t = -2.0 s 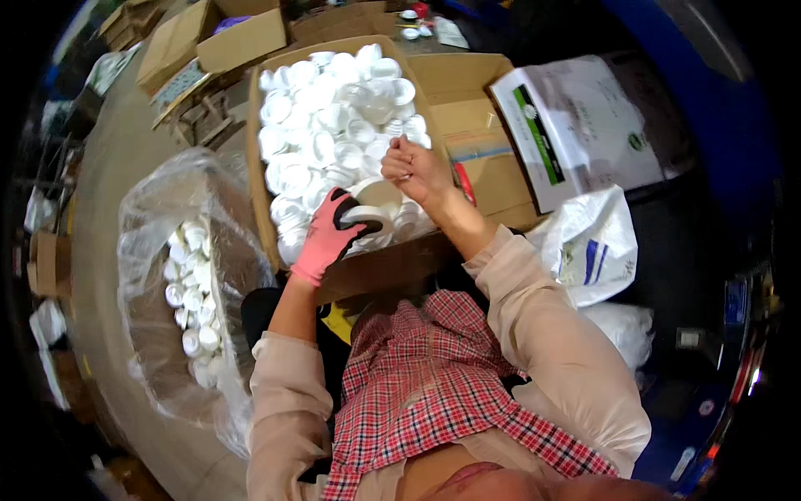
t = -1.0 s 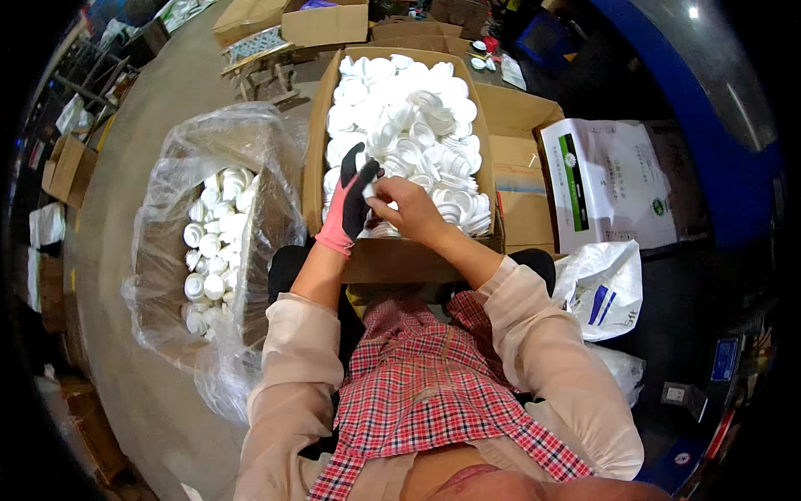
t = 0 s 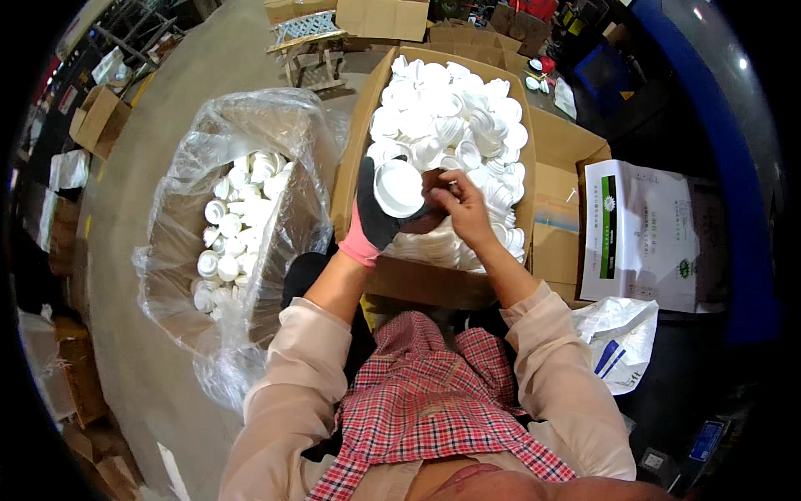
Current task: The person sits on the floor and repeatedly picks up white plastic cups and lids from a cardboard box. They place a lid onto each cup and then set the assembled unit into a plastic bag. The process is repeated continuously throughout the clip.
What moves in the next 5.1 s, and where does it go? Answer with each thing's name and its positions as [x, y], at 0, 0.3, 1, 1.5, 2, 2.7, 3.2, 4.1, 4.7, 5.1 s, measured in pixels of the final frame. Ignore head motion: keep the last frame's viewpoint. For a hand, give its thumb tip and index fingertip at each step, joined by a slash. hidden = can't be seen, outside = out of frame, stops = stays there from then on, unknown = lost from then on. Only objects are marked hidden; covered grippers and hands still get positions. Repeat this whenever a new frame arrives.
brown cloth: [428, 207] [480, 216] [451, 224] [405, 229] stops
white plastic cup: [398, 188] [408, 188] [370, 175] [380, 184] [404, 189] [416, 208] [423, 204] [425, 196] [423, 234] [246, 153]
white ridged plastic lid: hidden hidden hidden hidden [459, 180] [431, 206] [440, 204] [431, 193] [429, 231] [247, 146]
left hand: [383, 177]/[400, 163] [411, 192]/[421, 179] [378, 185]/[369, 162] [333, 162]/[393, 153] [384, 180]/[404, 159] [433, 229]/[430, 179] [441, 220]/[437, 181] [402, 185]/[426, 184] [414, 219]/[427, 200] [258, 188]/[298, 151]
right hand: [434, 195]/[436, 180] [419, 227]/[415, 206] [413, 213]/[421, 196] [467, 200]/[469, 192] [452, 212]/[463, 163] [443, 236]/[433, 192] [442, 219]/[446, 174] [435, 232]/[447, 167] [436, 273]/[438, 202] [425, 220]/[429, 192]

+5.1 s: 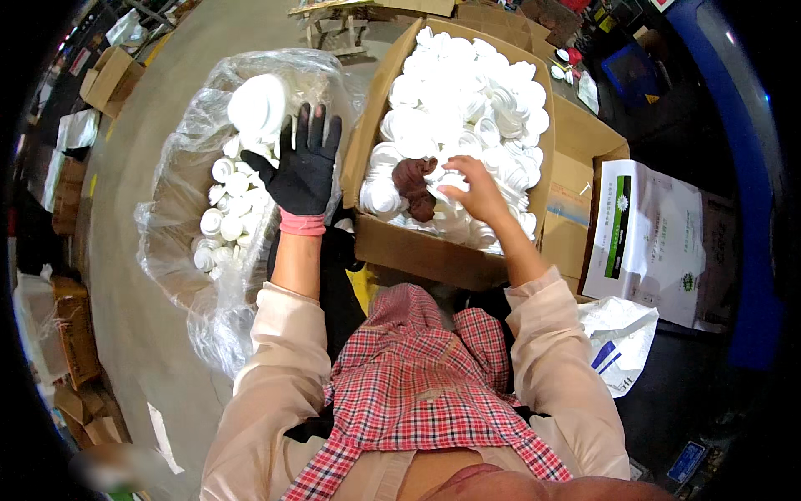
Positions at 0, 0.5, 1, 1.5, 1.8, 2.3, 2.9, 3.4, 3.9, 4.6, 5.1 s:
brown cloth: [414, 187] [401, 185] [422, 192] [422, 192] [422, 192] [414, 184] [411, 194] [442, 177] [425, 204] stops
white plastic cup: hidden hidden hidden [447, 178] [403, 152] [371, 145] [407, 149] [411, 164] [385, 146] [415, 160] [432, 162]
white ridged plastic lid: hidden hidden hidden hidden hidden hidden hidden hidden [460, 175] [461, 154] [447, 162]
left hand: [267, 144]/[313, 109] [390, 189]/[377, 162] [388, 213]/[379, 183] [402, 164]/[402, 154] [404, 165]/[405, 132] [393, 161]/[379, 123] [416, 164]/[405, 125] [417, 170]/[414, 139] [344, 127]/[394, 118] [422, 161]/[417, 133] [440, 178]/[438, 138]
right hand: [439, 193]/[445, 164] [420, 183]/[424, 178] [496, 180]/[500, 173] [456, 205]/[460, 198] [437, 174]/[438, 166] [426, 174]/[429, 171] [416, 197]/[412, 179] [440, 168]/[439, 151] [465, 177]/[476, 170] [457, 177]/[460, 135] [445, 197]/[457, 148]

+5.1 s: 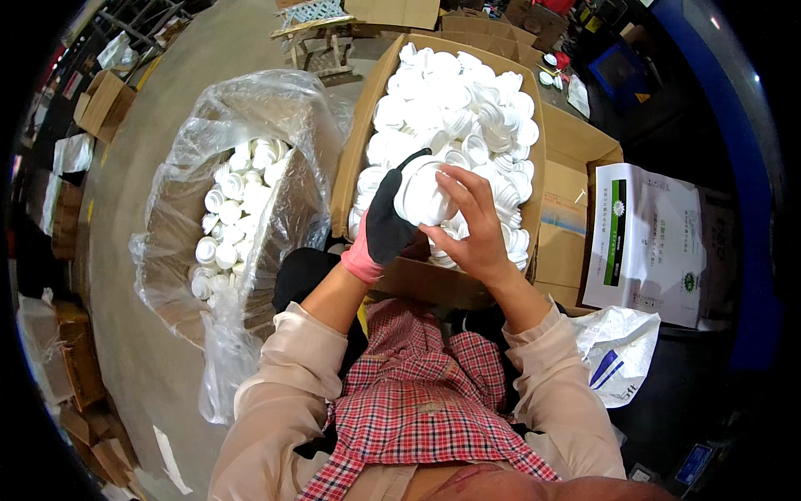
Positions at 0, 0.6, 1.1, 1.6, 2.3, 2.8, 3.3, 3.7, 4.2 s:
brown cloth: [417, 247] [417, 247] [417, 247] [417, 247] [417, 247] [408, 218] [450, 206] stops
white plastic cup: [417, 190] [410, 187] [439, 200] [422, 189] [192, 173] hidden hidden hidden hidden
white ridged plastic lid: [432, 192] [422, 188] [449, 198] [426, 185] [189, 173] hidden hidden hidden hidden
left hand: [426, 208]/[423, 165] [428, 206]/[423, 163] [433, 216]/[412, 185] [424, 205]/[426, 181] [249, 179]/[285, 148] [363, 178]/[375, 176] [406, 170]/[408, 183] [415, 211]/[410, 203] [398, 233]/[393, 215]
right hand: [431, 227]/[441, 177] [429, 227]/[432, 180] [479, 165]/[466, 189] [501, 160]/[459, 156] [427, 228]/[430, 206] [439, 208]/[440, 198] [467, 248]/[470, 232] [513, 306]/[519, 303] [503, 323]/[504, 326]

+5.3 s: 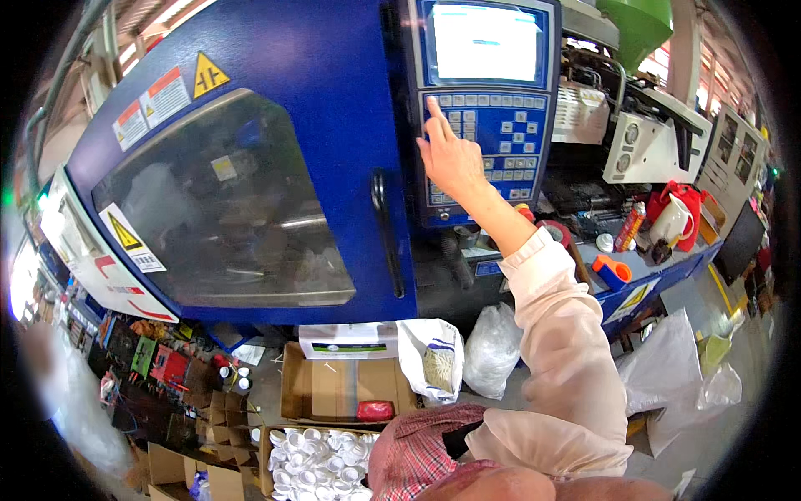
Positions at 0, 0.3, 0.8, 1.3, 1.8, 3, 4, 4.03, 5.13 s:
white plastic cup: hidden hidden hidden hidden hidden hidden [395, 419] [395, 419] [357, 412]
white plastic cup: hidden hidden hidden hidden hidden hidden [391, 429] [391, 429] [340, 411]
left hand: [365, 428]/[354, 427] [365, 421]/[354, 420] [370, 417]/[358, 418] [375, 448]/[366, 451] outside [400, 488]/[393, 481] [391, 481]/[377, 480] stops
right hand: [424, 143]/[434, 131] [423, 251]/[427, 245] [456, 368]/[456, 365] [447, 392]/[446, 388] [450, 431]/[450, 428] [475, 461]/[474, 463] [398, 408]/[394, 405] [391, 403]/[387, 400] [356, 403]/[351, 400]

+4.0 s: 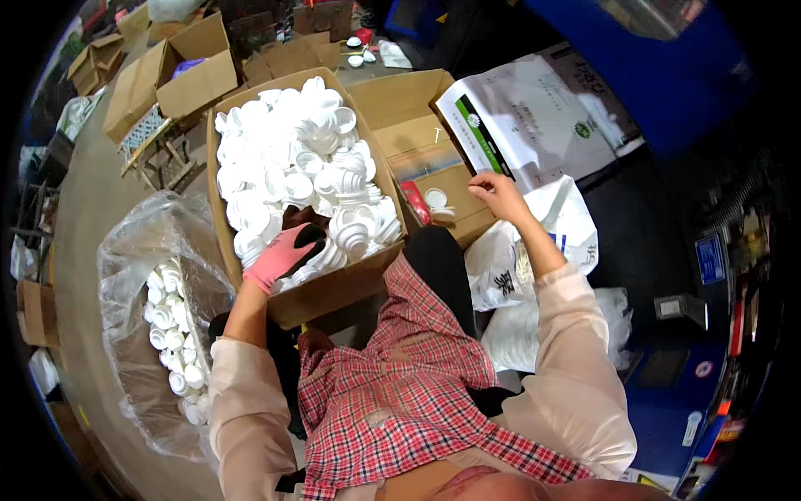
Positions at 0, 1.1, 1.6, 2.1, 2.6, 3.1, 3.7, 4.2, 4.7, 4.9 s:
brown cloth: [303, 220] [303, 220] [303, 220] [303, 220] [303, 220] [303, 220] [288, 240] [250, 213] [271, 236] [294, 243]
white plastic cup: [441, 212] [406, 167] [296, 216] [294, 218] [271, 217] [252, 216] [230, 219] [244, 217] [256, 215] [236, 228]
white plastic cup: [436, 198] [404, 132] [274, 180] [286, 201] [272, 206] [262, 211] hidden hidden hidden hidden
left hand: [308, 250]/[301, 230] [315, 257]/[309, 225] [320, 231]/[287, 189] [307, 236]/[296, 212] [279, 243]/[272, 217] [255, 214]/[246, 196] [215, 207]/[221, 198] [258, 214]/[255, 196] [246, 218]/[252, 207] [242, 231]/[224, 213]
right hand: [461, 197]/[462, 190] [417, 163]/[416, 157] [313, 205]/[312, 202] [326, 207]/[327, 203] [544, 219]/[551, 216] [285, 232]/[281, 211] [301, 223]/[294, 217] [271, 217]/[247, 198] [278, 249]/[268, 235] [309, 239]/[295, 230]

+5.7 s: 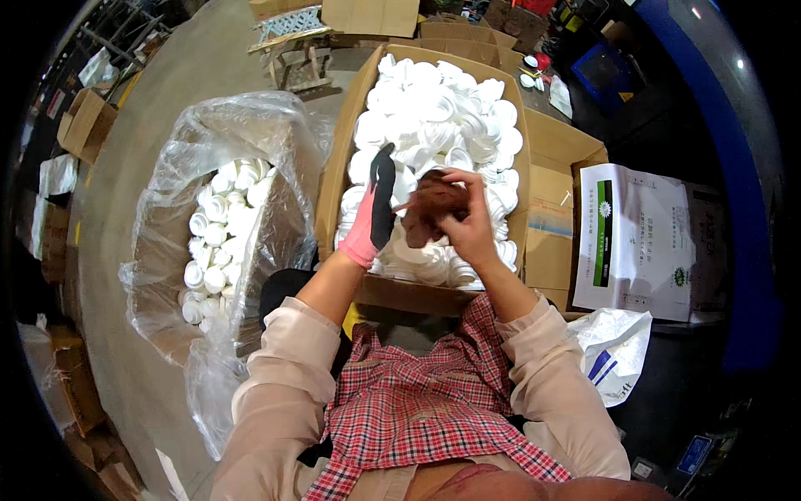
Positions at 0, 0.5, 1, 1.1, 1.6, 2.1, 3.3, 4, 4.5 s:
brown cloth: [433, 205] [448, 220] [407, 233] [407, 233] [407, 233] [407, 233] [407, 233] hidden hidden
white plastic cup: [399, 185] [385, 179] [370, 172] [375, 179] [395, 184] [417, 189] [445, 203] [419, 192] [417, 212]
white ridged plastic lid: hidden hidden hidden hidden [473, 177] [456, 185] [457, 201] [425, 187] [424, 210]
left hand: [397, 183]/[401, 160] [399, 181]/[435, 194] [352, 167]/[377, 147] [331, 155]/[389, 145] [405, 197]/[407, 162] [421, 189]/[424, 159] [458, 224]/[447, 182] [392, 171]/[420, 168] [414, 195]/[425, 186]
right hand: [431, 222]/[440, 187] [432, 225]/[423, 206] [442, 205]/[456, 173] [483, 184]/[501, 169] [479, 177]/[481, 161] [450, 220]/[468, 165] [485, 177]/[461, 179] [431, 233]/[450, 167] [425, 256]/[440, 181]

